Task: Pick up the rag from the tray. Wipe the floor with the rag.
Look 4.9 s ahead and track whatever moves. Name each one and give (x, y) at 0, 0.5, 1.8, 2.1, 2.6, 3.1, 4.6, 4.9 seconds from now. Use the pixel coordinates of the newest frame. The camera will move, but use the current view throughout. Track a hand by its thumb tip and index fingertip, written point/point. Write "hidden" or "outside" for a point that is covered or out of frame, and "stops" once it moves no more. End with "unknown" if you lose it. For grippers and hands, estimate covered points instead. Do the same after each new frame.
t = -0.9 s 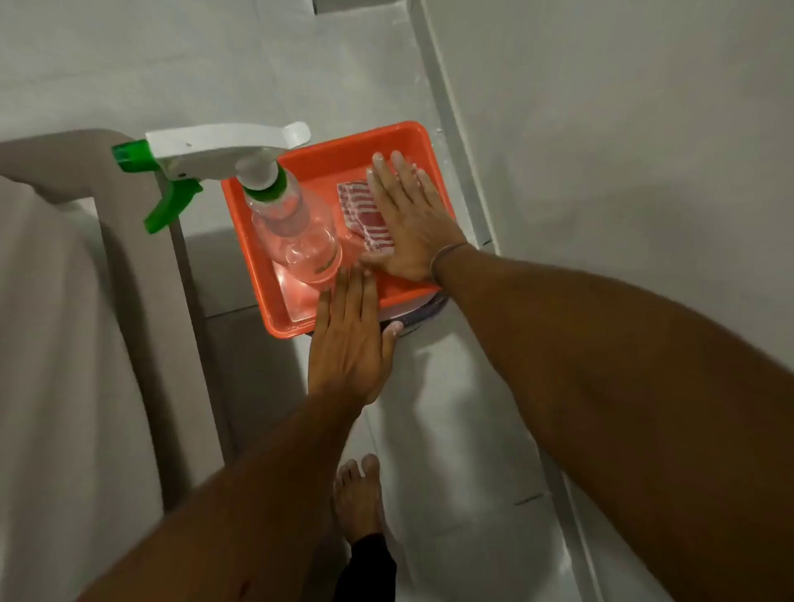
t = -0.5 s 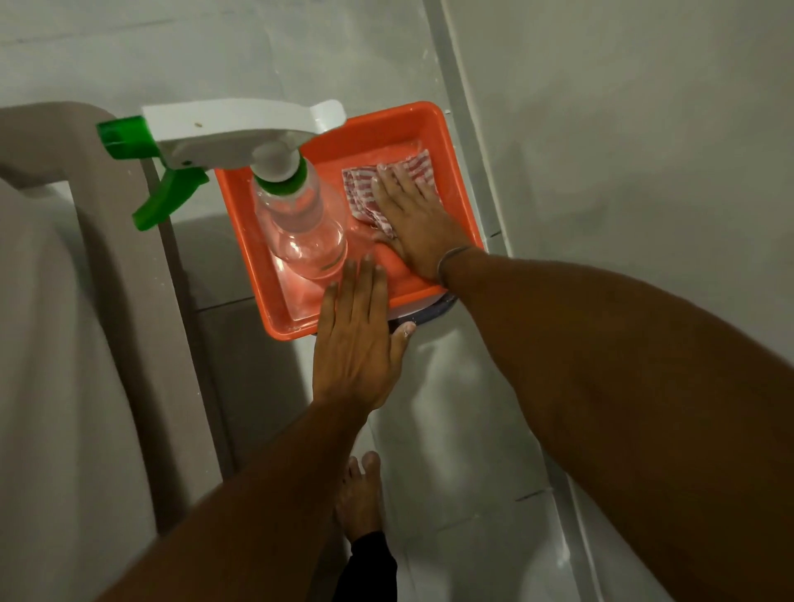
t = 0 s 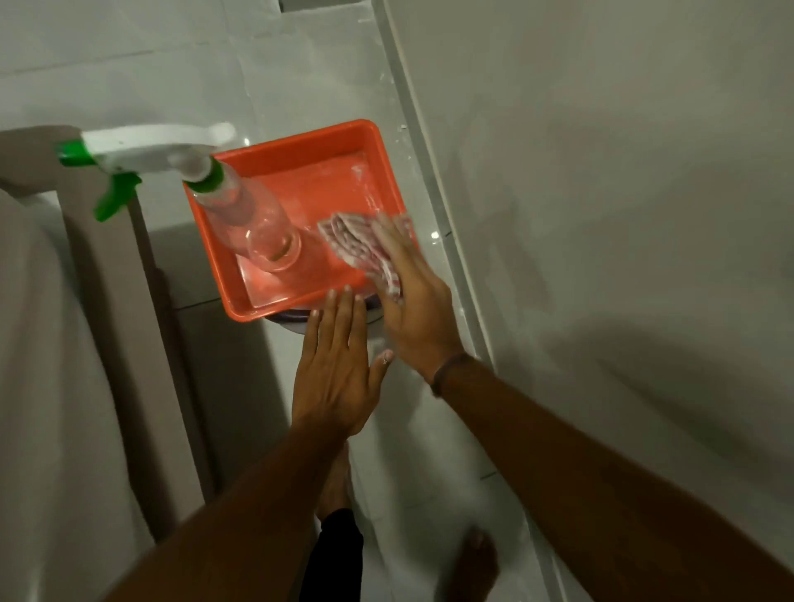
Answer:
red and white striped rag: (366, 246) (440, 440) (458, 365) (474, 417) (482, 448) (442, 313) (455, 358) (471, 406)
left hand: (390, 351)/(358, 302) (429, 470)/(395, 433) (409, 428)/(391, 398) stops
right hand: (378, 288)/(390, 237) (446, 450)/(444, 424) (453, 381)/(460, 356) (469, 428)/(476, 404) (474, 453)/(477, 429) (436, 325)/(442, 301) (454, 375)/(458, 353) (464, 417)/(467, 397)

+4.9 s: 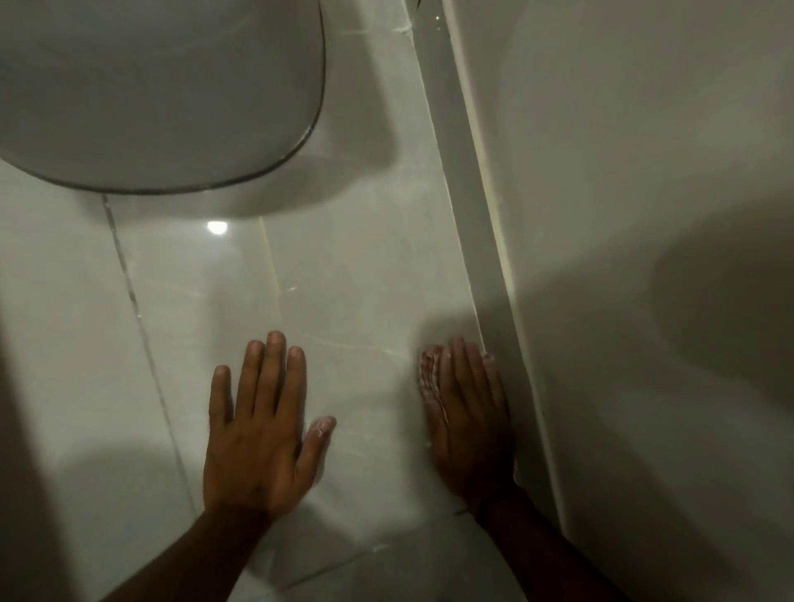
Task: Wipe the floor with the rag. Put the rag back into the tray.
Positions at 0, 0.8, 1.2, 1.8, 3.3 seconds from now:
red and white striped rag: (449, 370) (475, 476) (426, 276) (472, 473) hidden
left hand: (321, 418)/(284, 352) (323, 416)/(284, 346) (324, 416)/(285, 346) (331, 437)/(286, 372) unknown
right hand: (435, 392)/(443, 352) (462, 496)/(470, 449) (411, 293)/(431, 251) (472, 490)/(479, 455) unknown

